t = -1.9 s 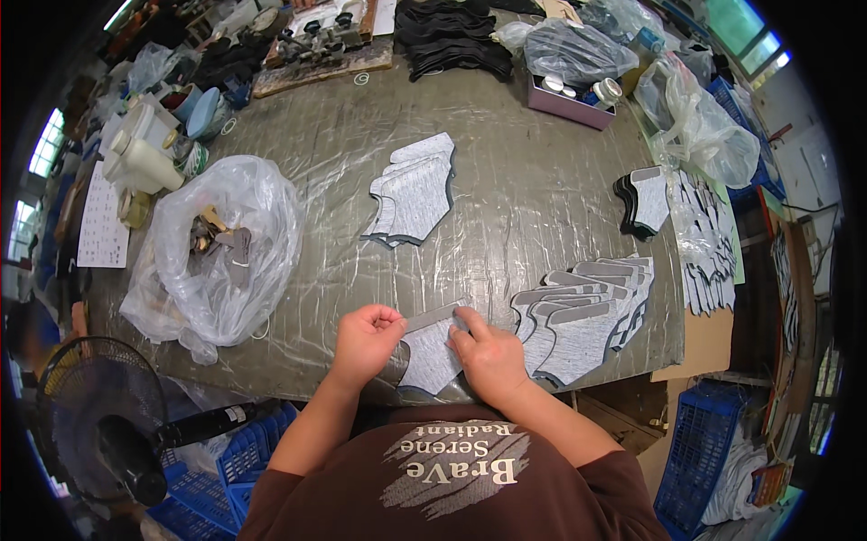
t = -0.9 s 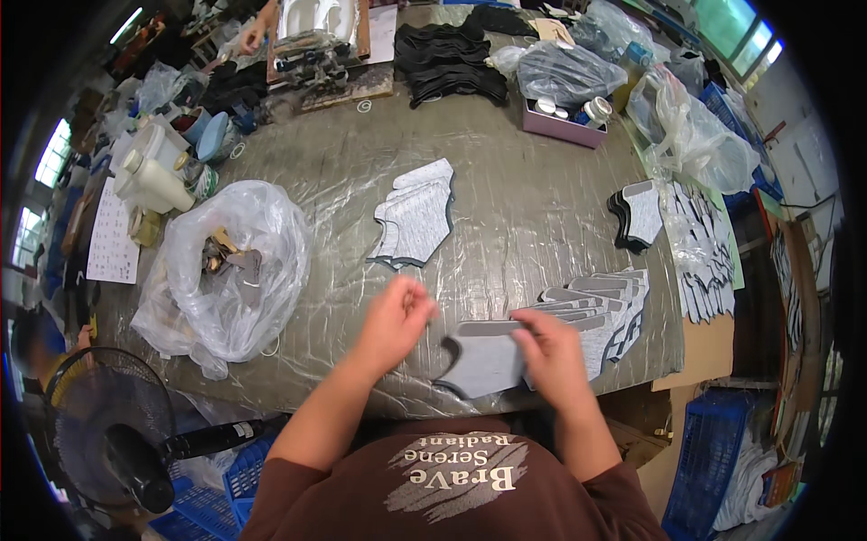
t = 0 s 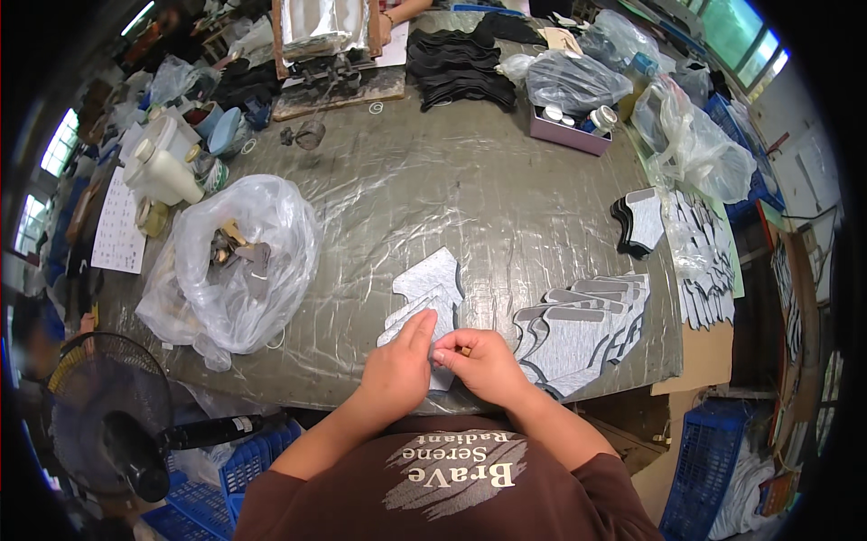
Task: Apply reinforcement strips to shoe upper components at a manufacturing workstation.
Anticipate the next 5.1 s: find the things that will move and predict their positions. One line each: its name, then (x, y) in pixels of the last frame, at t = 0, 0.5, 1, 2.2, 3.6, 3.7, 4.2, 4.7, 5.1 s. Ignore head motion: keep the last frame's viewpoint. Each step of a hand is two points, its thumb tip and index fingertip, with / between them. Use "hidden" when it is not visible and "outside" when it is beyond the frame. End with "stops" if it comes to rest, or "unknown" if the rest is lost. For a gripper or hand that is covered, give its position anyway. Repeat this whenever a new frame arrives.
light grey shoe upper piece: hidden hidden hidden (418, 371) (441, 383) (484, 373) (567, 346) stops
dark grey reinforcement strip: (461, 352) (462, 357) (447, 371) (415, 333) (443, 355) (487, 349) (572, 312) stops
bundle of dark grey strips: (256, 269) (256, 269) (256, 269) (256, 269) (256, 269) (256, 269) (256, 269) (249, 267) (271, 285)
left hand: (422, 360)/(430, 316) (432, 367)/(445, 323) (434, 379)/(440, 361) (393, 344)/(391, 345) (401, 355)/(397, 344) (403, 357)/(403, 345) (390, 353)/(390, 348) (261, 280)/(253, 276) (280, 295)/(264, 283)
right hand: (434, 356)/(431, 356) (437, 361)/(434, 365) (442, 367)/(444, 374) (444, 364)/(443, 349) (468, 362)/(475, 354) (512, 355)/(518, 353) (667, 386)/(665, 390) (690, 388)/(690, 387) (700, 370)/(702, 369)

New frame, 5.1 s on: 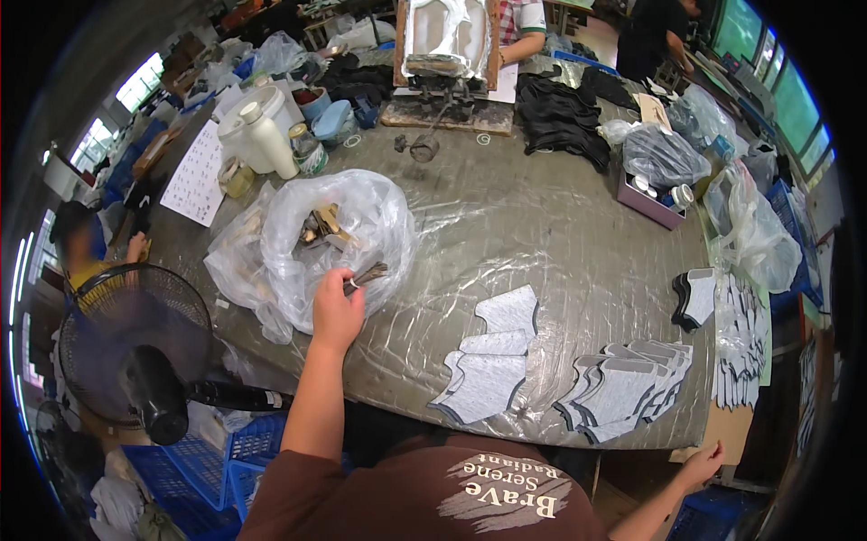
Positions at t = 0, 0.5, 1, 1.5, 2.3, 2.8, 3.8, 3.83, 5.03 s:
dark grey reinforcement strip: hidden hidden hidden (484, 374) (456, 405) (467, 411) (485, 362) (485, 362) (495, 369)
bundle of dark grey strips: (360, 279) (482, 359) (468, 353) (427, 342) (462, 365) (468, 372) (450, 347) (450, 347) (462, 359)
left hand: (359, 290)/(346, 275) (469, 371)/(472, 340) (451, 334)/(463, 315) (424, 315)/(422, 319) (475, 382)/(473, 376) (482, 379)/(485, 380) (456, 359)/(451, 360) (458, 359)/(453, 360) (466, 364)/(464, 359)
right hand: (715, 444)/(717, 444) (486, 387)/(485, 350) (476, 384)/(478, 363) (486, 382)/(490, 383) (483, 390)/(478, 393) (487, 392)/(486, 393) (502, 397)/(502, 390) (502, 397)/(502, 390) (520, 378)/(526, 368)

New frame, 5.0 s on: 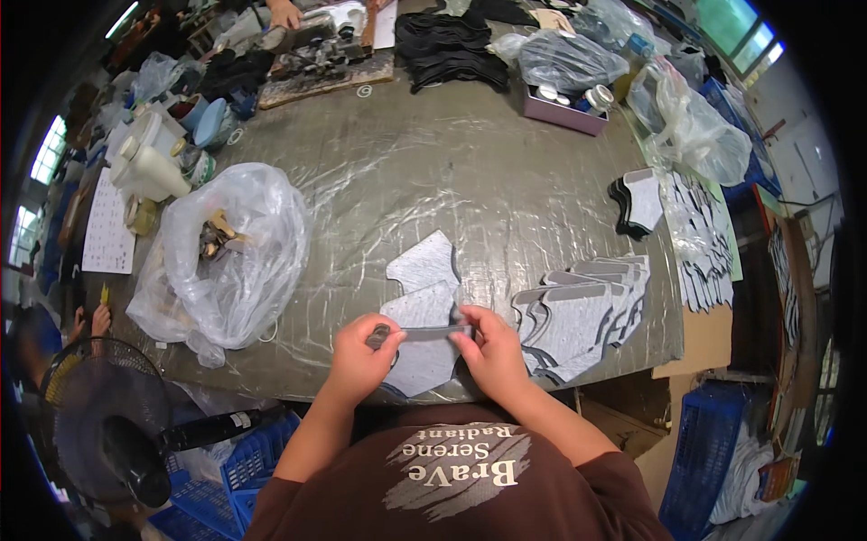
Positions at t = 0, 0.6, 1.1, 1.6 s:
light grey shoe upper piece: (423, 362) (560, 332) stops
dark grey reinforcement strip: (429, 333) (557, 298) stops
bundle of dark grey strips: (378, 337) (422, 354) (423, 366) (421, 369)
left hand: (398, 334)/(393, 330) (440, 370)/(450, 327) (440, 386)/(452, 329) (437, 391)/(452, 333)
right hand: (460, 336)/(464, 323) (455, 349)/(451, 344) (438, 367)/(434, 369) (436, 372)/(433, 375)

